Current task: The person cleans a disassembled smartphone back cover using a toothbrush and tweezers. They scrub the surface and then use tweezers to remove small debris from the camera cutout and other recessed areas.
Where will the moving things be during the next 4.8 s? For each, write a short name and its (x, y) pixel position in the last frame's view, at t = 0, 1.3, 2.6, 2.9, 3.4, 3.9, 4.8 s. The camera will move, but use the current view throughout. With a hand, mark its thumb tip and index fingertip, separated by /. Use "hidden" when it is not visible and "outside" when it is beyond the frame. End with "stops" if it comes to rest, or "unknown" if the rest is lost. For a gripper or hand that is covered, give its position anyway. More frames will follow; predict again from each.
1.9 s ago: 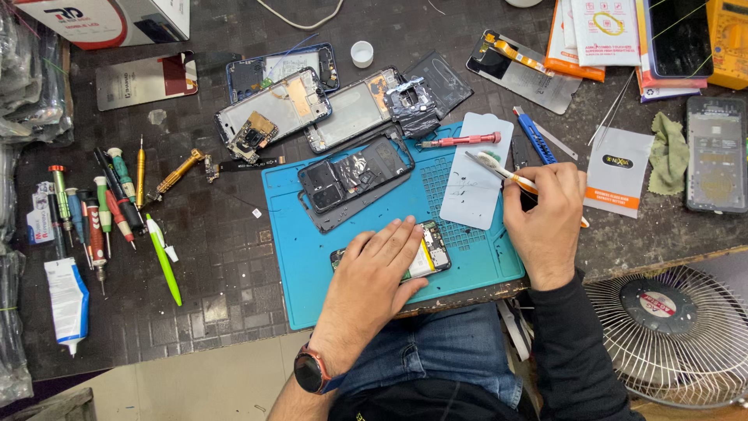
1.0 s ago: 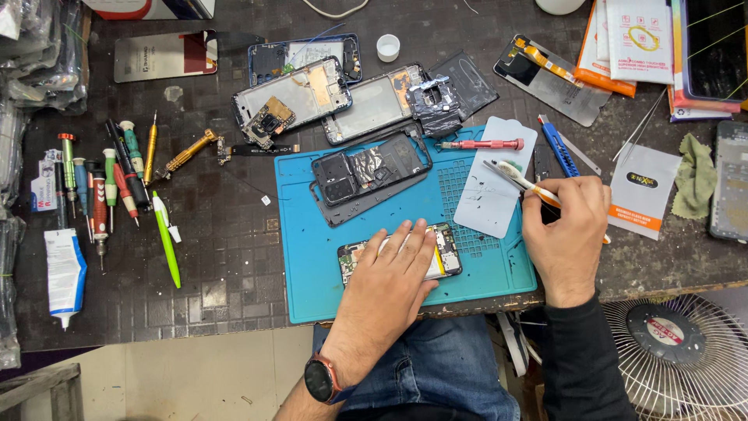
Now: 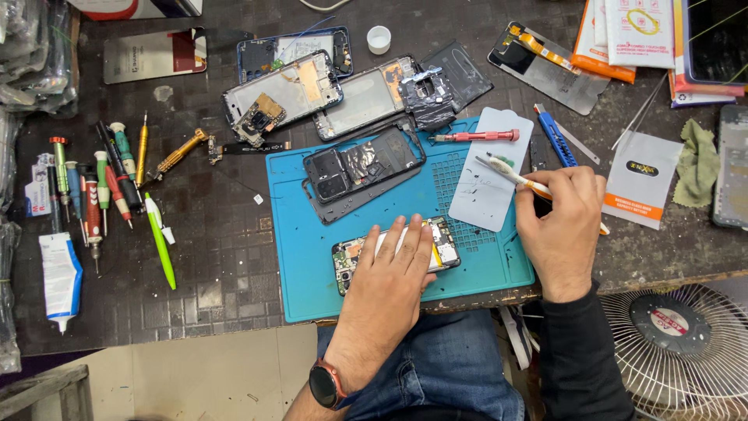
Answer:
black phone midframe: (363, 165) (363, 165) (367, 160) (368, 156) (367, 155) (353, 126) (283, 93)
left hand: (434, 276)/(425, 229) (400, 272)/(402, 223) (334, 201)/(315, 136) (335, 194)/(310, 121) (333, 192)/(290, 109) (318, 175)/(255, 103) (245, 173)/(176, 115)

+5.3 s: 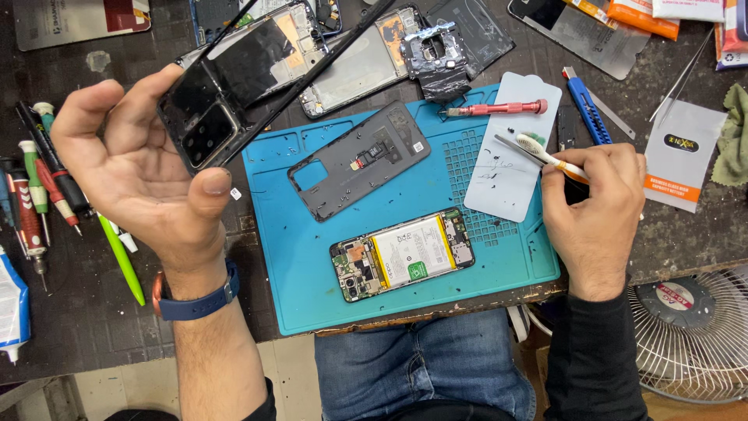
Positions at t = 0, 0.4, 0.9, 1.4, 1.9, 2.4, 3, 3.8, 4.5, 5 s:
orange and white toothbrush: (573, 171) (575, 170) (573, 178) (445, 203) (476, 176) (496, 135) (543, 101) (536, 106) (543, 99) (568, 89)
black phone midframe: (271, 64) (288, 72) (320, 134) (327, 155) (354, 146) (398, 122) (439, 76) (432, 87) (434, 76) (445, 62)
gray phone back cover: (359, 160) (359, 160) (359, 160) (359, 160) (359, 160) (359, 160) (349, 165) (344, 164) (341, 158) (324, 134)
left hand: (227, 176)/(116, 105) (254, 173)/(113, 106) (296, 194)/(178, 106) (260, 197)/(188, 107) (248, 146)/(217, 104) (249, 132)/(245, 131) (341, 215)/(313, 146) (335, 193)/(310, 133) (321, 169)/(302, 140) (295, 153)/(278, 138)
right hand: (556, 172)/(559, 173) (562, 173)/(563, 173) (546, 170)/(562, 163) (405, 186)/(400, 170) (434, 136)/(439, 128) (456, 95)/(456, 87) (505, 47)/(507, 61) (500, 57)/(499, 71) (507, 50)/(507, 61) (526, 46)/(523, 65)

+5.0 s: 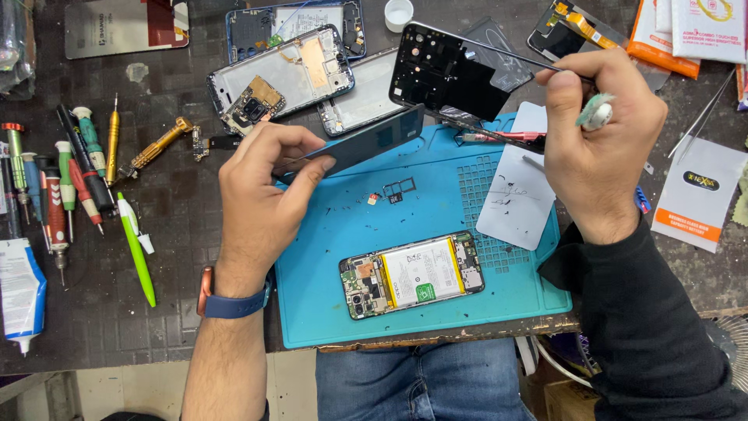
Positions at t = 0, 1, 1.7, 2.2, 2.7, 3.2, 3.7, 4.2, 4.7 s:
orange and white toothbrush: (601, 112) (452, 201) (450, 205) (488, 145) (590, 91) (564, 110) stops
black phone midframe: (479, 82) (386, 186) (367, 198) (381, 182) stops
gray phone back cover: (356, 144) (232, 91) (235, 94) (259, 114) (327, 214) (384, 264) (393, 249) (426, 268) (428, 262)
left hand: (326, 161)/(311, 146) (205, 131)/(177, 126) (205, 127)/(181, 126) (224, 142)/(203, 127) (294, 181)/(275, 146) (383, 237)/(384, 186) (392, 224)/(377, 185) (419, 327)/(431, 215) (415, 316)/(411, 216)
right hand: (560, 70)/(554, 88) (440, 196)/(433, 191) (420, 223)/(413, 213) (497, 148)/(474, 124) (577, 105)/(598, 79) (549, 113)/(572, 91) (424, 230)/(430, 220) (439, 233)/(447, 224) (437, 223)/(447, 217)

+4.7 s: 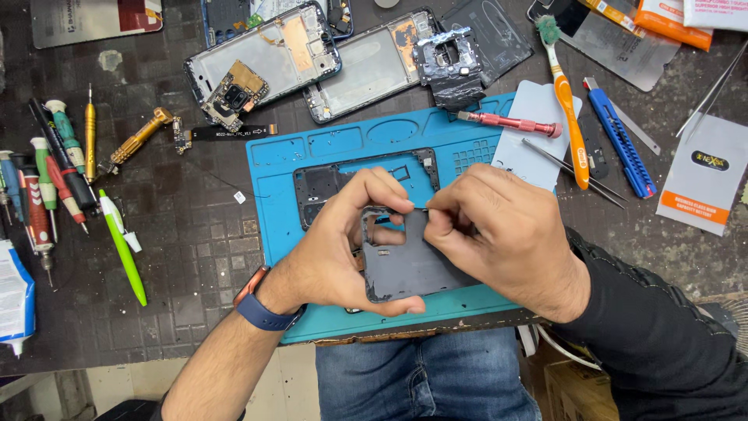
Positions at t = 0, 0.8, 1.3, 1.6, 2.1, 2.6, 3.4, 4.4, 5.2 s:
gray phone back cover: (423, 257) (425, 243) (430, 253) (431, 241) (511, 276) (505, 227) (496, 153) stops
left hand: (412, 311)/(406, 209) (407, 302)/(404, 197) (416, 308)/(430, 206) (417, 296)/(417, 187) (428, 258)/(429, 249) (401, 211)/(403, 199) (397, 191)/(397, 182) (399, 197)/(405, 187) (393, 192)/(394, 176)
right hand: (433, 216)/(443, 210) (448, 216)/(446, 189) (449, 214)/(452, 204) (445, 228)/(453, 196) (478, 262)/(480, 236) (542, 218)/(488, 157) (499, 213)/(478, 160) (503, 209)/(471, 179) (504, 212)/(468, 176)

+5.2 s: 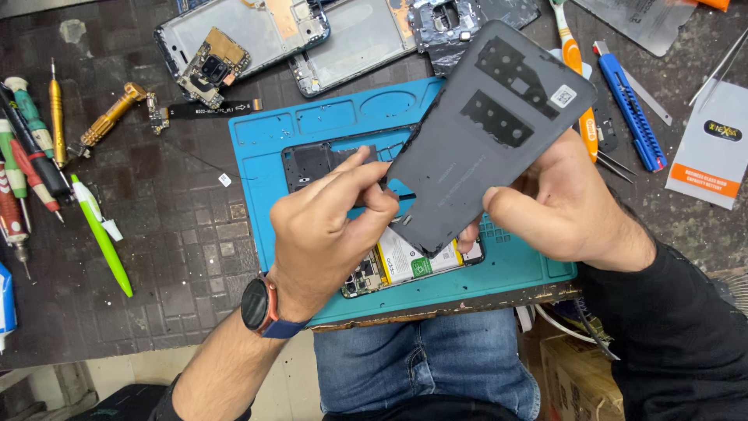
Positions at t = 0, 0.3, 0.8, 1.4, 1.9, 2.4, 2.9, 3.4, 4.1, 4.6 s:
gray phone back cover: (485, 138) (479, 147) (357, 193) (351, 218) (321, 212) (321, 207) (320, 199) (329, 213) (339, 204) (329, 198)
left hand: (381, 179)/(381, 163) (382, 188)/(403, 150) (380, 231)/(416, 162) (373, 249)/(411, 213) (351, 242)/(368, 192) (344, 227)/(365, 181) (324, 210)/(372, 170) (371, 247)/(374, 194) (352, 226)/(392, 191) (326, 206)/(377, 179)
right hand: (497, 197)/(460, 161) (506, 198)/(464, 144) (446, 206)/(463, 149) (391, 303)/(396, 286) (377, 283)/(385, 272) (383, 281)/(400, 279) (428, 360)/(429, 347) (384, 293)/(390, 280) (389, 301)/(403, 291) (451, 355)/(446, 346)

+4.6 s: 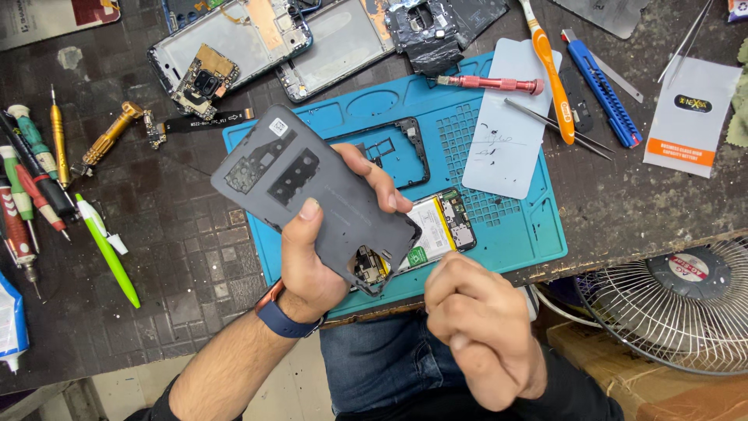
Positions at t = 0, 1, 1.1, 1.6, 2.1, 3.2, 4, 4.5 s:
gray phone back cover: (316, 196) (318, 194) (315, 196) (337, 194) (337, 192) (286, 225) (437, 281) (444, 302)
left hand: (312, 204)/(362, 175) (323, 209)/(365, 179) (323, 205)/(361, 173) (355, 204)/(386, 173) (340, 190)/(376, 164) (307, 233)/(313, 179) outside/(431, 255) (425, 275)/(411, 256)
right hand: (446, 339)/(439, 331) (395, 282)/(385, 266) (395, 286)/(394, 268) (416, 294)/(393, 269) (411, 287)/(396, 261) (457, 341)/(464, 341) (548, 237)/(537, 219) (486, 253)/(457, 239)

